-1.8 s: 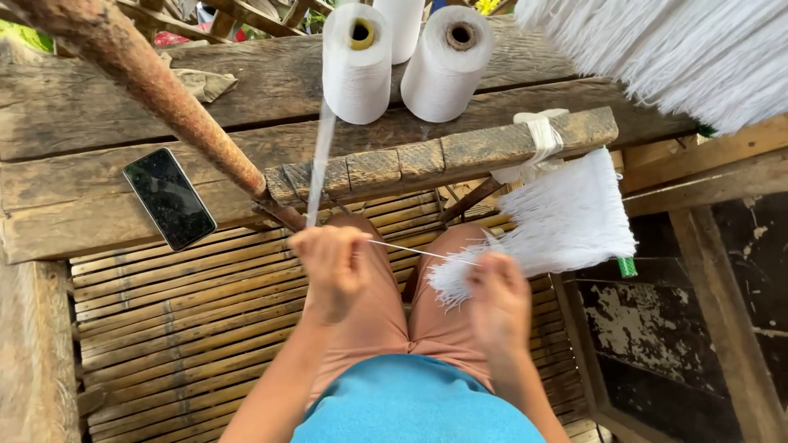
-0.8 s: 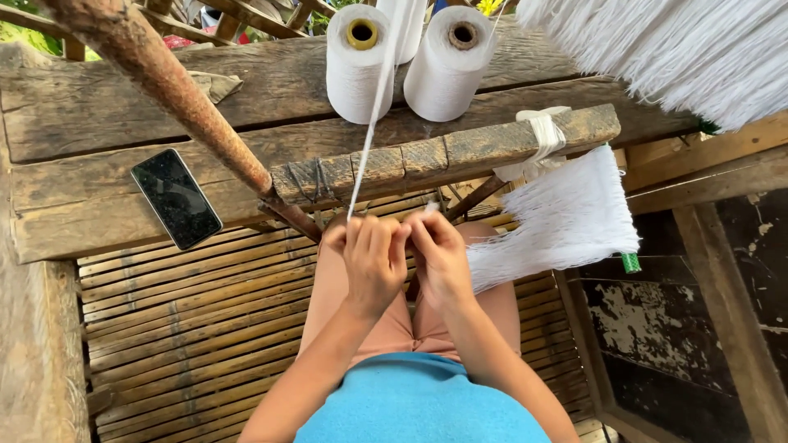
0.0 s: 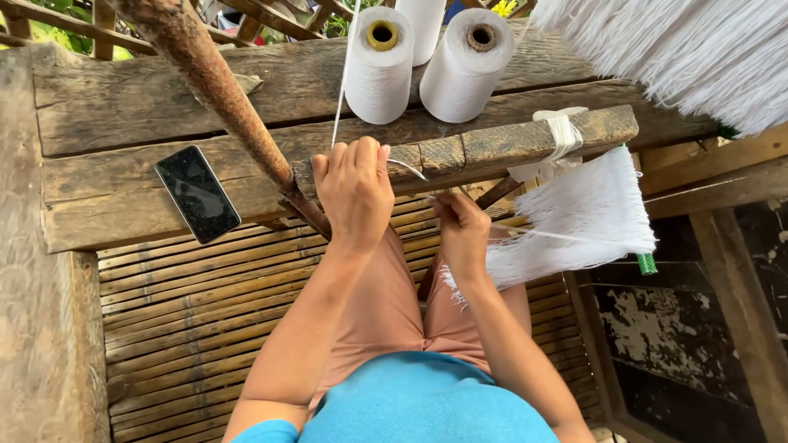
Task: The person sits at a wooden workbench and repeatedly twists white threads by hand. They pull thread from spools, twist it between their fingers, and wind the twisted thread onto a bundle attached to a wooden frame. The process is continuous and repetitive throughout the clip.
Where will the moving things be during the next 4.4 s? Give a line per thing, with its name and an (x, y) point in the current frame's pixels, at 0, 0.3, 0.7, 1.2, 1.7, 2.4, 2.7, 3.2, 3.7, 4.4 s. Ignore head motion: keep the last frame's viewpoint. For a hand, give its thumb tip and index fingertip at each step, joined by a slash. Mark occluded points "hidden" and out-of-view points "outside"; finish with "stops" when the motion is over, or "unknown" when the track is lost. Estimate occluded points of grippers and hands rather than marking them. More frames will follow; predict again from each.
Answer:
white thread strand: (406, 167) (420, 240) (340, 204) (429, 264) (429, 197) (395, 155) (326, 197) (419, 227) (411, 177) (345, 171)
left hand: (386, 147)/(375, 164) (407, 239)/(404, 248) (425, 227)/(418, 239) (394, 252)/(393, 262) (360, 168)/(361, 183) (380, 145)/(373, 162) (402, 213)/(398, 227) (342, 204)/(339, 216) (386, 146)/(374, 163) (395, 191)/(386, 200)
right hand: (431, 200)/(428, 204) (441, 244)/(436, 248) (452, 263)/(437, 261) (543, 281)/(543, 284) unknown

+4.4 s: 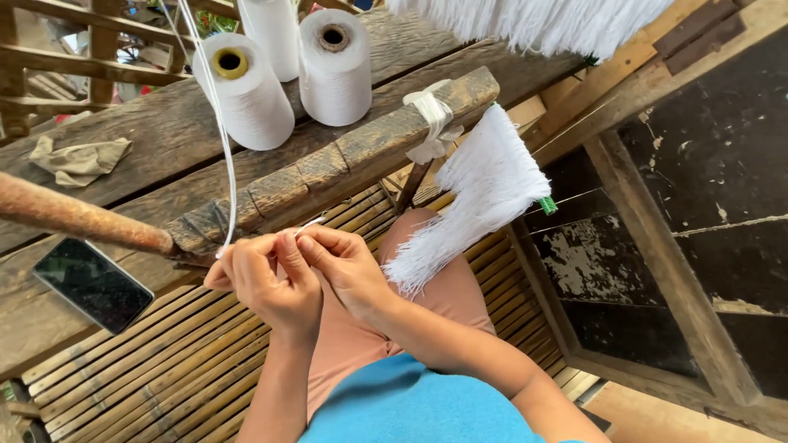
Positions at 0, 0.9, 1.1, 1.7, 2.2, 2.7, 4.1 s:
white thread strand: (230, 231) (330, 232) (319, 207) (278, 186) (347, 255) (313, 210) (314, 234)
left hand: (289, 234)/(286, 244) (223, 242)/(230, 255) (248, 199)/(249, 217) (248, 184)/(250, 200) (303, 264)/(307, 270) (243, 204)/(248, 218) (202, 245)/(207, 255)
right hand: (294, 239)/(278, 239) (596, 181)/(608, 177) (592, 123)/(572, 129) (321, 218)/(313, 217) (434, 229)/(434, 235) (602, 154)/(558, 144) (576, 194)/(582, 200)

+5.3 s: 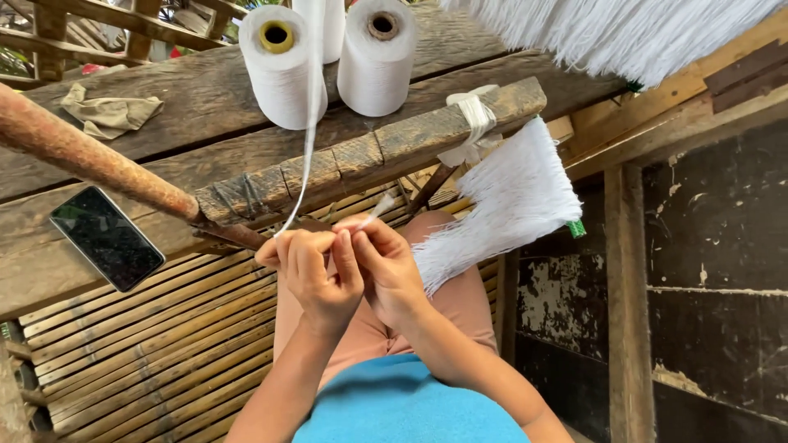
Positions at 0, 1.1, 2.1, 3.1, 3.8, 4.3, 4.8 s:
white thread strand: (293, 215) (340, 178) (347, 231) (325, 173) (303, 191) (357, 223) (346, 181)
left hand: (346, 233)/(340, 243) (297, 157)/(289, 177) (255, 218)/(255, 229) (294, 153)/(286, 169) (359, 223)/(354, 233) (285, 212)/(279, 228) (284, 156)/(281, 177)
right hand: (353, 230)/(342, 228) (384, 185)/(374, 192) (582, 231)/(580, 235) (372, 183)/(363, 184) (377, 216)/(375, 223) (603, 223)/(597, 223) unknown

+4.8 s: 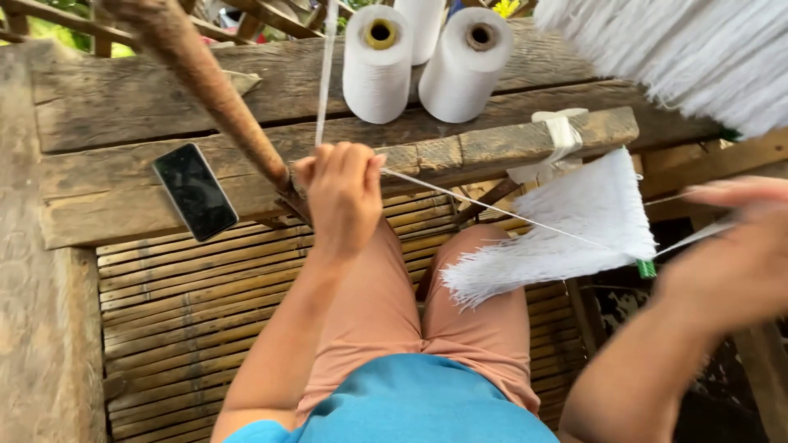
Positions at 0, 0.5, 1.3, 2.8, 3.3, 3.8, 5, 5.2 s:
white thread strand: (431, 187) (398, 161) (429, 236) (406, 212) (393, 232) (429, 185) (414, 242) (419, 218)
left hand: (380, 154)/(371, 173) (381, 142)/(368, 158) (383, 216)/(383, 230) (377, 215)/(364, 228) (302, 206)/(295, 216) (388, 155)/(375, 172) (347, 218)/(351, 231) (324, 194)/(323, 204)

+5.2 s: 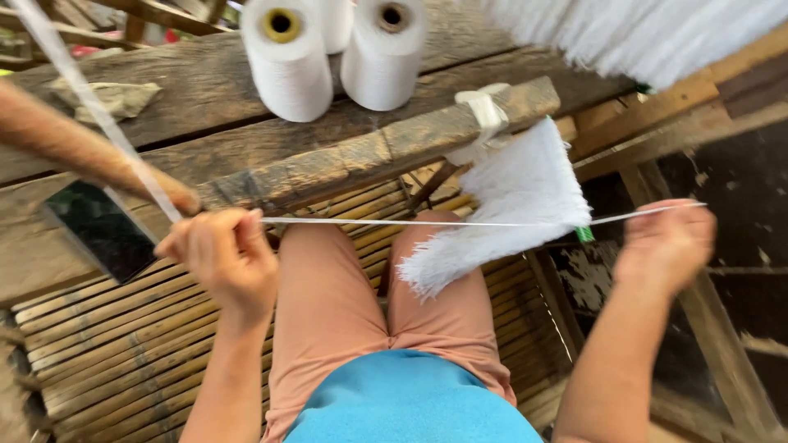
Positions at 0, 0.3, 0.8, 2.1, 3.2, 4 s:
white thread strand: (357, 221) (348, 178) (327, 158) (343, 167) (360, 206) (331, 149)
left hand: (246, 215)/(250, 224) (307, 156)/(297, 174) (303, 167)/(302, 180) (307, 140)/(300, 162) (265, 194)/(267, 207) (312, 131)/(304, 151)
right hand: (654, 207)/(666, 213) (445, 176)/(424, 186) (354, 208)/(344, 198) (390, 174)/(379, 179) (628, 211)/(639, 217) (381, 190)/(377, 190)

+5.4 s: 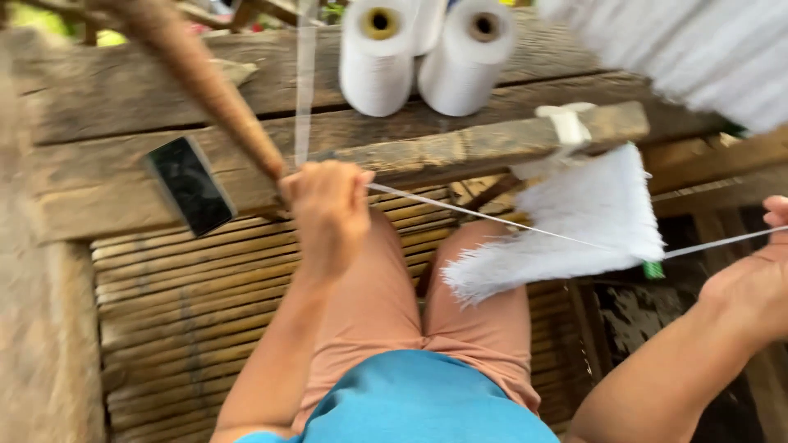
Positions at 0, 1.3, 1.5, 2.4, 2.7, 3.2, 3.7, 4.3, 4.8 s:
white thread strand: (431, 202) (343, 181) (354, 200) (426, 173) (411, 154) (336, 160) (398, 222) (396, 144) (432, 239)
left hand: (357, 172)/(356, 187) (403, 221)/(391, 233) (418, 243)/(408, 251) (386, 146)/(371, 163) (383, 130)/(370, 148) (409, 186)/(401, 199) (316, 198)/(313, 208) (383, 121)/(372, 141) (400, 224)/(398, 234)
right hand: (782, 222)/(745, 211) (400, 228)/(390, 222) (417, 234)/(422, 237) (624, 217)/(574, 192) (450, 171)/(440, 179) (409, 196)/(402, 190) (665, 271)/(671, 274) (432, 187)/(427, 181) (465, 240)/(460, 242)

